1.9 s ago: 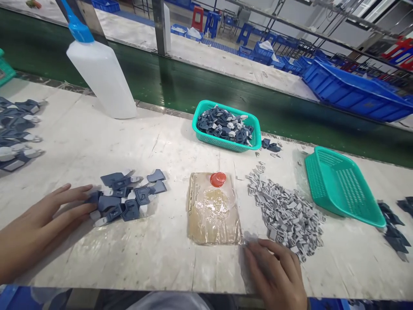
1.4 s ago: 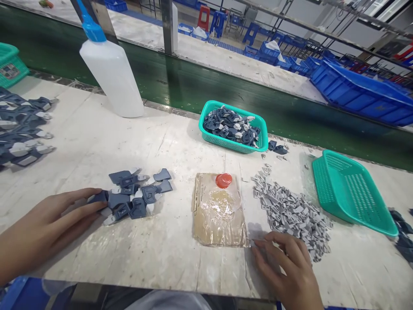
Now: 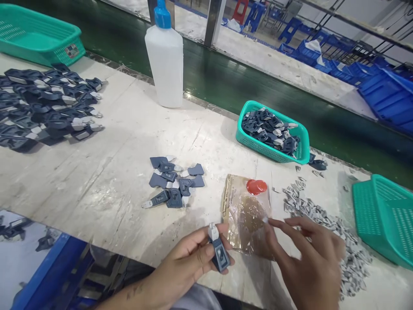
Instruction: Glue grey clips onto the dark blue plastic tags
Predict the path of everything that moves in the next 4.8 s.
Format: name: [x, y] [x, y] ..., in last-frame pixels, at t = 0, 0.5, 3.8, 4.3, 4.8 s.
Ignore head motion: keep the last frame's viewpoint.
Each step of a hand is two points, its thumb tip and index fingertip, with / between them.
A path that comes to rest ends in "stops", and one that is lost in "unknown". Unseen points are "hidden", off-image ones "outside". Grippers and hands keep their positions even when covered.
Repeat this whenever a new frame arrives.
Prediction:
dark blue plastic tag: [219, 251] [221, 242] [77, 141] stops
dark blue plastic tag: [159, 199] [159, 199] hidden [179, 238] [207, 240]
small grey clip: [265, 220] [230, 248] hidden hidden hidden
small grey clip: hidden hidden [287, 254] [288, 255] [254, 206]
right hand: [270, 225]/[274, 222] [237, 255]/[241, 250] [296, 268]/[294, 259] [293, 265]/[295, 257] [257, 208]/[258, 205]

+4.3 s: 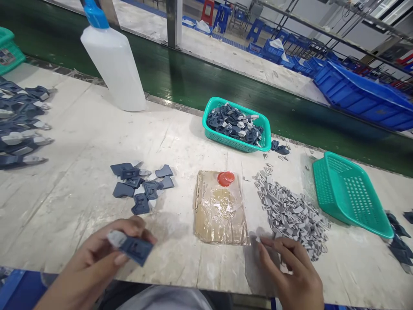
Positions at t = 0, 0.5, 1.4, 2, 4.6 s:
dark blue plastic tag: [132, 247] [171, 242] [185, 249] [184, 243] [6, 165]
small grey clip: [258, 239] [223, 199] [223, 208] [191, 248] hidden
left hand: [142, 243]/[142, 235] [166, 232]/[169, 218] [175, 240]/[178, 232] [179, 241]/[181, 234] unknown
right hand: [262, 248]/[264, 240] [226, 201]/[226, 198] [229, 214]/[231, 207] [196, 253]/[197, 244] [263, 250]/[263, 242]

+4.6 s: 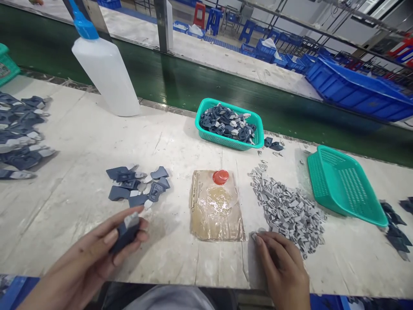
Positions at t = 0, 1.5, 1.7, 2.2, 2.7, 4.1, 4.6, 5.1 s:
dark blue plastic tag: hidden [154, 247] [153, 246] [172, 248] [167, 247] outside outside outside
small grey clip: [254, 235] [216, 198] [216, 198] [223, 206] [183, 248] hidden hidden hidden
small grey clip: hidden hidden hidden hidden hidden [271, 227] [253, 239] [252, 235]
right hand: [259, 245]/[260, 238] [220, 200]/[219, 197] [221, 200]/[220, 197] [226, 214]/[226, 208] [190, 254]/[189, 245] [273, 239]/[275, 227] [255, 243]/[257, 242] [262, 245]/[259, 237]

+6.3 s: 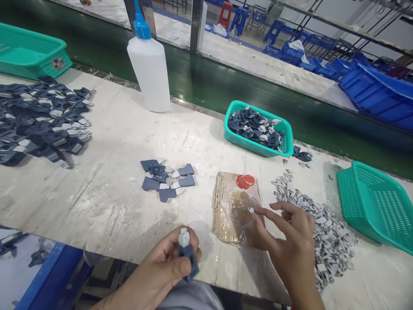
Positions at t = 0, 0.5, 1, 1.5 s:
dark blue plastic tag: [187, 256] [182, 248] [192, 242] [199, 240]
small grey clip: [252, 210] [240, 201] [256, 207] [213, 244]
left hand: [192, 256]/[196, 244] [182, 237]/[192, 222] [191, 242]/[195, 225] [200, 240]/[201, 234]
right hand: [258, 216]/[259, 212] [245, 204]/[245, 201] [259, 210]/[260, 204] [219, 251]/[220, 243]

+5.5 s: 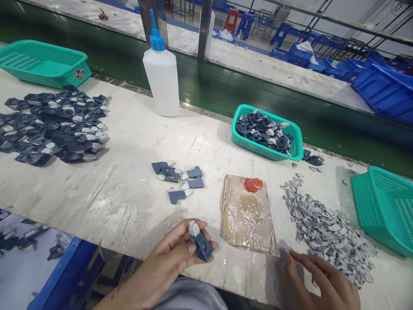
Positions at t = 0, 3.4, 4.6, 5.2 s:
dark blue plastic tag: [201, 243] [203, 251] [106, 158] [106, 158]
dark blue plastic tag: [177, 196] [177, 196] [181, 193] [175, 210]
small grey clip: hidden hidden [316, 255] [303, 249]
left hand: [200, 240]/[205, 226] [207, 258]/[213, 239] [165, 208]/[176, 196] [183, 205]/[178, 195]

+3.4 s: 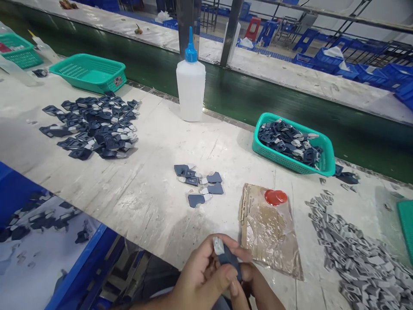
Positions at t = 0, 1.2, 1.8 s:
dark blue plastic tag: [226, 258] [138, 156] [138, 156]
dark blue plastic tag: [197, 200] [201, 195] [196, 212]
small grey clip: hidden [348, 286] [334, 276]
left hand: [231, 267]/[235, 248] [186, 209]/[198, 198] [206, 209]/[199, 197]

